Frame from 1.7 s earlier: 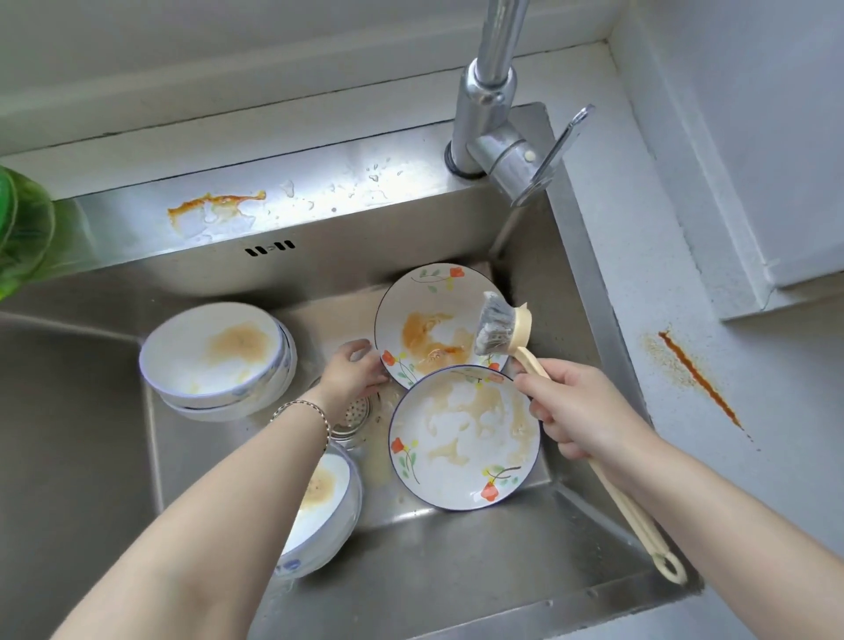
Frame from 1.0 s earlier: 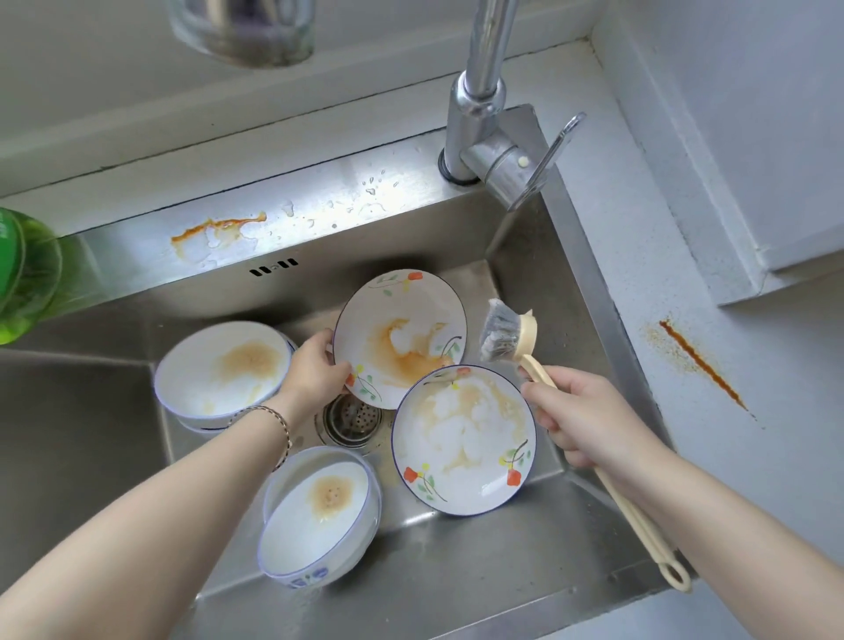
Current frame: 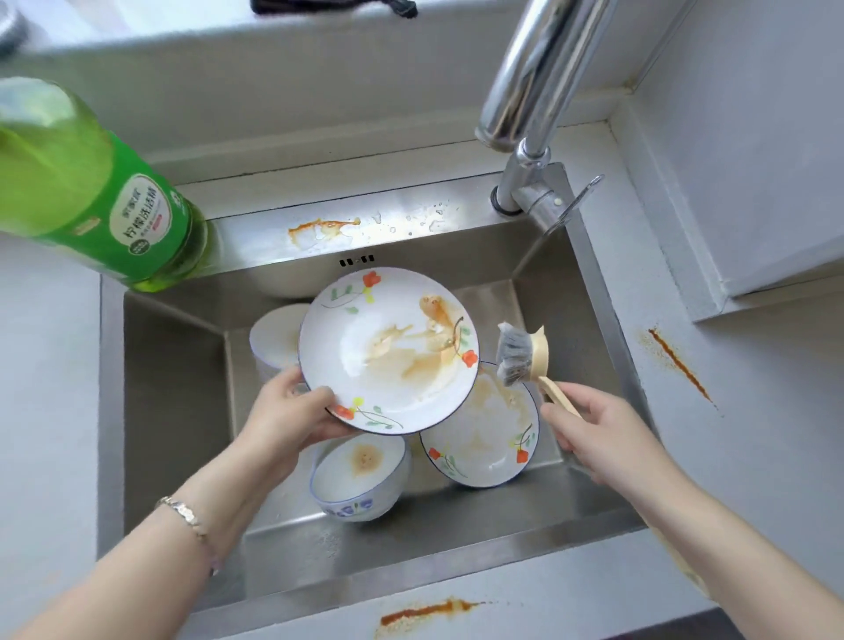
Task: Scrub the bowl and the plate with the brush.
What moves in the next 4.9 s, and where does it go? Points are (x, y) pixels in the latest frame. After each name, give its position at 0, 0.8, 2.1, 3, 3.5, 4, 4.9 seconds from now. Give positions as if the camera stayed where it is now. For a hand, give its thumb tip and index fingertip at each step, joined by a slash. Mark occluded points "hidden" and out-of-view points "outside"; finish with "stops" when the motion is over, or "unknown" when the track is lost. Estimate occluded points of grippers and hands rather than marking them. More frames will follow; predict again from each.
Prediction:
white floral plate with a blue rim: (389, 350) (434, 469) (479, 587) (434, 564) (407, 545) (438, 574) (449, 583)
dish brush with a cream handle: (584, 426) (639, 448) (604, 542) (626, 502) (579, 602) (555, 618) (628, 475)
left hand: (337, 410)/(347, 379) (409, 615)/(381, 477) outside/(375, 483) outside/(322, 473) outside/(288, 480) outside/(328, 503) outside/(328, 492)
right hand: (542, 400)/(521, 396) (563, 418)/(492, 382) (511, 509)/(442, 484) (548, 465)/(483, 435) (496, 569)/(424, 540) (472, 620)/(388, 609) (538, 447)/(477, 410)

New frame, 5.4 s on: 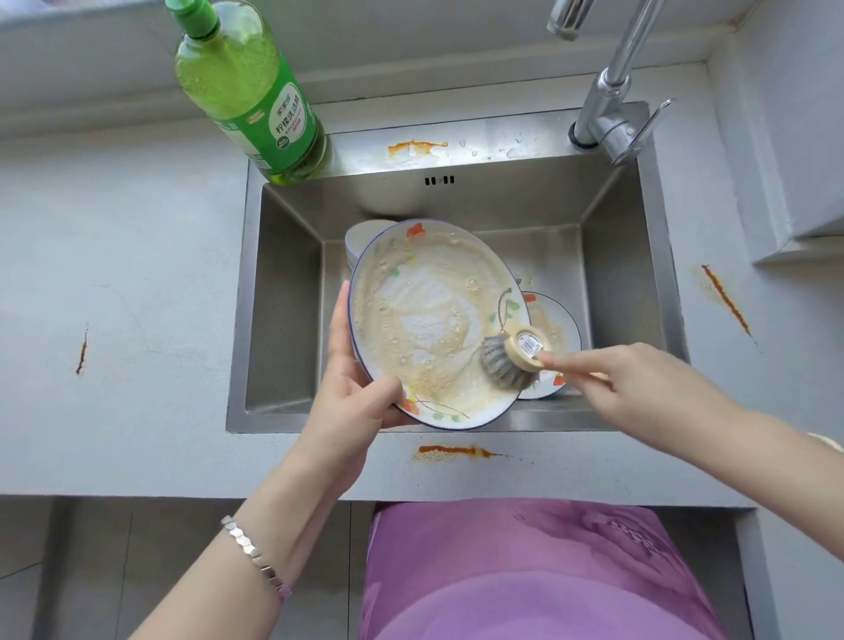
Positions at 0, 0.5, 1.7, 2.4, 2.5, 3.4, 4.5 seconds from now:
white floral plate with a blue rim: (438, 323) (467, 337) (457, 347) (510, 325) (516, 321) (476, 335) (459, 361)
dish brush with a cream handle: (640, 383) (558, 400) (571, 394) (626, 347) (634, 346) (612, 345) (630, 320)
left hand: (404, 397)/(369, 274) (433, 409)/(396, 290) (414, 425)/(395, 301) (465, 375)/(442, 296) (483, 368)/(440, 271) (451, 329)/(409, 238) (468, 365)/(465, 278)
right hand: (562, 360)/(519, 344) (483, 388)/(429, 362) (510, 375)/(468, 351) (584, 338)/(603, 329) (594, 332)/(616, 324) (551, 331)/(550, 294) (560, 279)/(519, 247)

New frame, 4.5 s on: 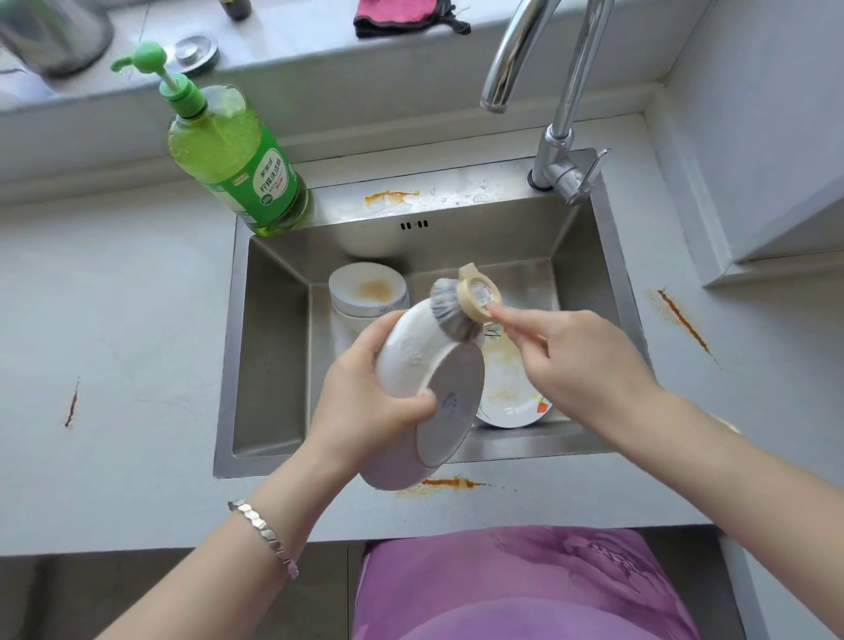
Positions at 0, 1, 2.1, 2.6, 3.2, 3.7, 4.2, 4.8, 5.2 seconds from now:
white floral plate with a blue rim: (425, 392) (423, 387) (458, 349) (453, 401) (406, 381) (398, 390) (400, 387) (392, 374) (363, 342)
dish brush with a cream handle: (574, 346) (553, 371) (576, 363) (569, 356) (540, 354) (522, 367) (553, 357) (565, 352) (544, 393)
left hand: (434, 396)/(427, 316) (420, 393)/(414, 319) (444, 385)/(399, 297) (444, 412)/(450, 326) (407, 386)/(396, 306) (394, 390)/(377, 314) (391, 389)/(370, 318) (370, 375)/(334, 303) (343, 328)/(294, 288)
right hand: (510, 313)/(472, 286) (495, 356)/(460, 327) (525, 355)/(534, 294) (506, 340)/(513, 284) (491, 326)/(457, 300) (468, 349)/(434, 321) (501, 329)/(479, 306) (513, 327)/(493, 304) (499, 374)/(476, 346)

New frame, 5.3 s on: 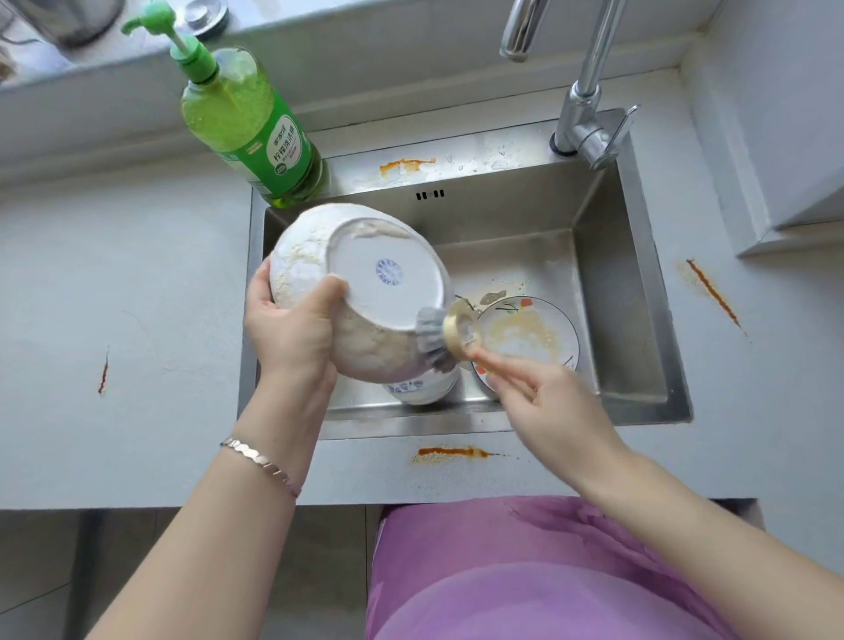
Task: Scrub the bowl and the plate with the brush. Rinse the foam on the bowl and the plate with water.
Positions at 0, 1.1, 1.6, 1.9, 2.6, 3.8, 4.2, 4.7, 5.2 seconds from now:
white floral plate with a blue rim: (363, 290) (366, 279) (420, 337) (399, 327) (405, 332) (419, 354) (418, 354) (427, 278) (438, 225)
dish brush with a cream handle: (534, 387) (553, 381) (588, 325) (548, 391) (549, 394) (535, 342) (531, 346) (658, 229) (638, 151)
left hand: (341, 281)/(292, 252) (349, 266)/(287, 237) (402, 334)/(371, 265) (391, 317)/(349, 259) (395, 324)/(353, 263) (411, 353)/(392, 279) (407, 348)/(386, 281) (424, 269)/(403, 203) (434, 230)/(425, 158)
right hand: (484, 376)/(456, 345) (501, 364)/(480, 338) (537, 306)/(528, 270) (496, 371)/(466, 343) (496, 380)/(466, 345) (478, 325)/(445, 298) (473, 330)/(443, 303) (632, 176)/(625, 185) (610, 117)/(617, 129)

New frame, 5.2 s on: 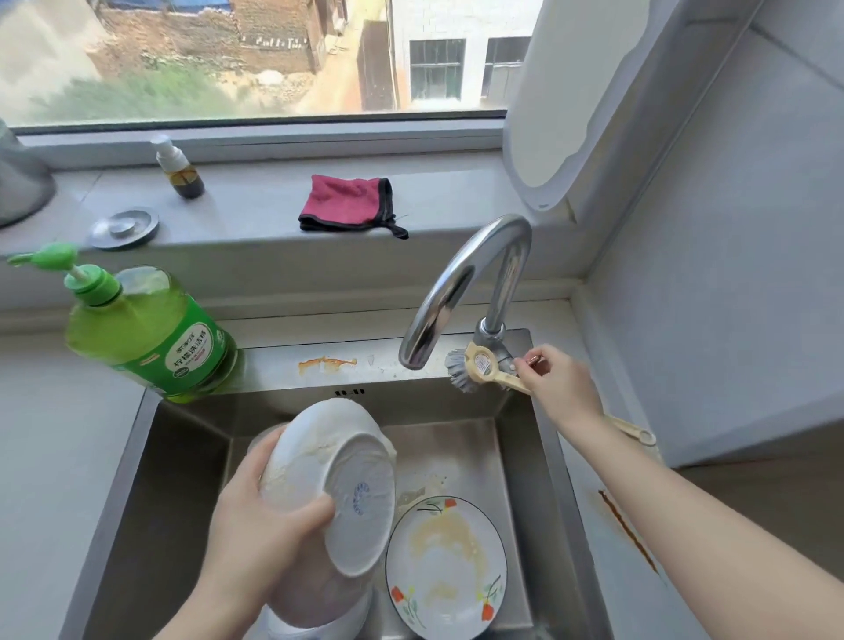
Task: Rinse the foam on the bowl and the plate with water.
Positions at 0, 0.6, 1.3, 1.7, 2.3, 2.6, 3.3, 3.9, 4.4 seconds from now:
white floral plate with a blue rim: (330, 508) (328, 506) (257, 563) (214, 609) (206, 624) (208, 621) (223, 609) (226, 605) (235, 605)
dish brush with a cream handle: (541, 392) (552, 396) (466, 504) (437, 521) (407, 524) (407, 522) (417, 523) (423, 516) (428, 489)
left hand: (328, 503)/(319, 437) (330, 497)/(310, 429) (261, 555)/(229, 475) (215, 600)/(180, 518) (215, 614)/(180, 534) (215, 610)/(182, 532) (225, 601)/(196, 520) (229, 599)/(198, 515) (242, 596)/(207, 515)
right hand: (513, 358)/(520, 368) (529, 361)/(534, 371) (430, 466)/(429, 433) (394, 473)/(392, 447) (396, 433)/(382, 436) (357, 421)/(379, 422) (347, 427)/(376, 413) (338, 447)/(372, 403) (366, 423)/(378, 398)

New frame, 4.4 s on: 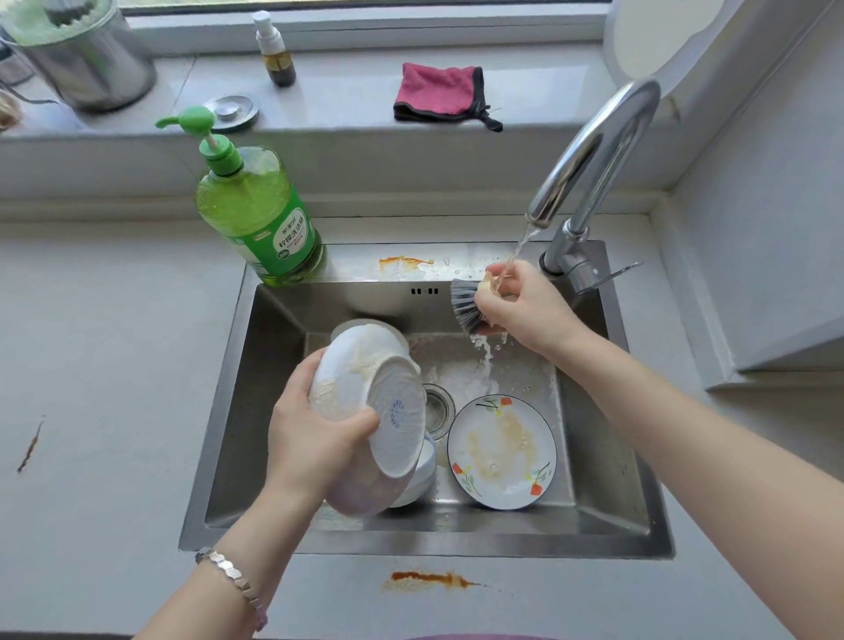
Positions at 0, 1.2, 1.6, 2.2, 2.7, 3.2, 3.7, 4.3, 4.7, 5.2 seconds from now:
white floral plate with a blue rim: (369, 418) (445, 412) (448, 386) (457, 353) (508, 350) (475, 318) (470, 366) (481, 368) (469, 355) (529, 362)
dish brush with a cream handle: (541, 337) (702, 387) (713, 362) stops
left hand: (373, 413)/(344, 349) (444, 397)/(422, 341) (432, 374)/(411, 326) (443, 349)/(411, 298) (491, 346)/(465, 294) (428, 319)/(410, 305) (430, 356)/(406, 350) (482, 349)/(463, 331) (471, 351)/(439, 318) (500, 399)/(498, 354)
right hand: (472, 292)/(480, 273) (661, 331)/(659, 343) (520, 352)/(522, 319) (434, 372)/(442, 310) (554, 352)/(549, 342) (514, 303)/(523, 280) (511, 343)/(514, 336) (447, 355)/(419, 316) (463, 292)/(451, 261) (565, 338)/(543, 359)

